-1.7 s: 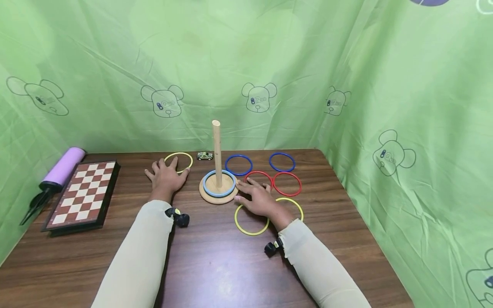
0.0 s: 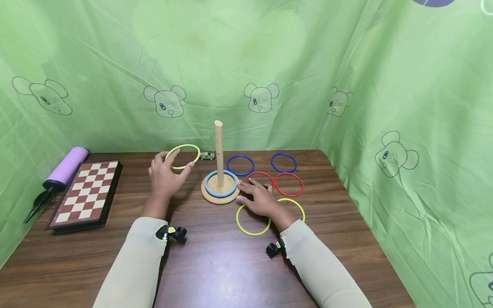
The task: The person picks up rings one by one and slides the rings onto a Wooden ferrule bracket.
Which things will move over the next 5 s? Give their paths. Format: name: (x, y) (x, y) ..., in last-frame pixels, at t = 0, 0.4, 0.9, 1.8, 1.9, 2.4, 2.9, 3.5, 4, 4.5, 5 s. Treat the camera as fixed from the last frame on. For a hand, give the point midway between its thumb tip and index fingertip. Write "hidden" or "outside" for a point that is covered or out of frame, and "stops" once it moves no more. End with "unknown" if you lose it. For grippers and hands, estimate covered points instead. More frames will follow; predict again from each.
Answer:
pale yellow plastic ring: (183, 157) (182, 146) (185, 126) (209, 133) (210, 137) (213, 155) (219, 168) (222, 177) (222, 180) stops
left hand: (182, 157) (182, 147) (184, 127) (206, 136) (206, 140) (210, 158) (214, 173) (216, 181) stops

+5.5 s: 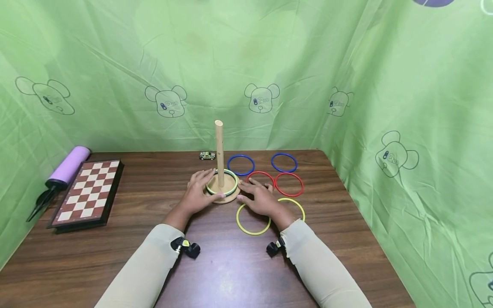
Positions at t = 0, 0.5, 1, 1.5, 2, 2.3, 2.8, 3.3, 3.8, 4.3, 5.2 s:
yellow plastic ring: (253, 218) (253, 218) (253, 218) (253, 218) (253, 218) (253, 218) (253, 218) (254, 217) (253, 218) (252, 217) (253, 200)
left hand: (216, 183) (216, 183) (213, 185) (210, 187) stops

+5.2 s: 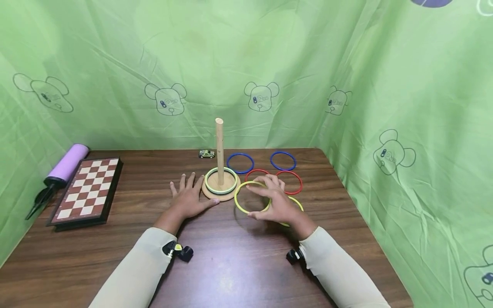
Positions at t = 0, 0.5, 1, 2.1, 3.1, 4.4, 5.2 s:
yellow plastic ring: (253, 198) (251, 184) (245, 166) (226, 129) (226, 152) (221, 177) (221, 178)
right hand: (246, 203) (243, 189) (237, 170) (219, 131) (222, 150) (217, 172) (215, 177)

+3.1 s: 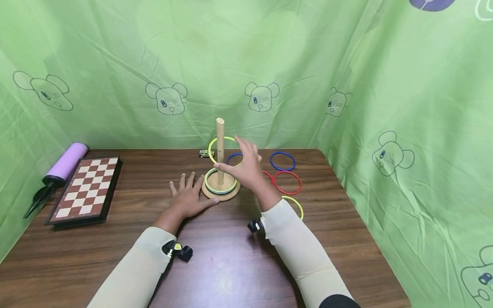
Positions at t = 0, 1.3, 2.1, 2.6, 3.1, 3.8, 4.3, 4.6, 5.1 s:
yellow plastic ring: (226, 152) (221, 177) stops
right hand: (223, 150) (217, 172) (215, 177) (215, 178) (215, 178) (217, 178) (223, 181) (230, 183) (246, 186)

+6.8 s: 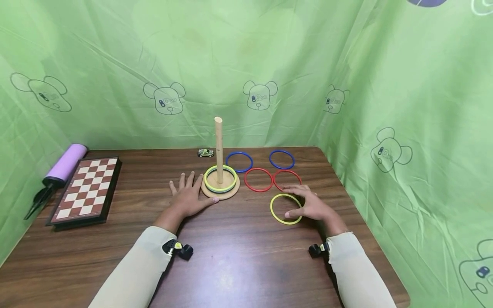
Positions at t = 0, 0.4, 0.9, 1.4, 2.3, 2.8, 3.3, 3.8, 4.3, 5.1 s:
yellow plastic ring: (286, 209) (286, 209) (287, 209) (286, 209) (280, 205) (274, 197) (269, 186) (262, 175) (255, 159) (237, 132)
right hand: (284, 203) (287, 203) (290, 207) (289, 213) (279, 210) (274, 200) (268, 190) (261, 180) (253, 165) (235, 139)

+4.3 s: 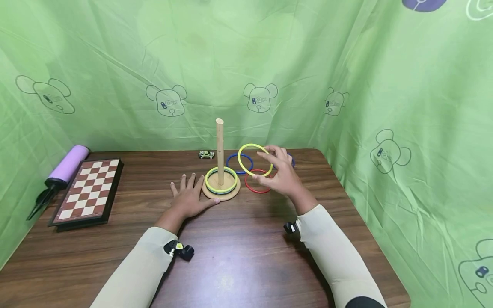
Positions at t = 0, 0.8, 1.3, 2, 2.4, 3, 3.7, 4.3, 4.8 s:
yellow plastic ring: (256, 160) (238, 133) (225, 131) (224, 155) (223, 165) (221, 173) (221, 176) stops
right hand: (254, 166) (236, 140) (224, 135) (223, 158) (222, 167) (220, 175) (219, 178) stops

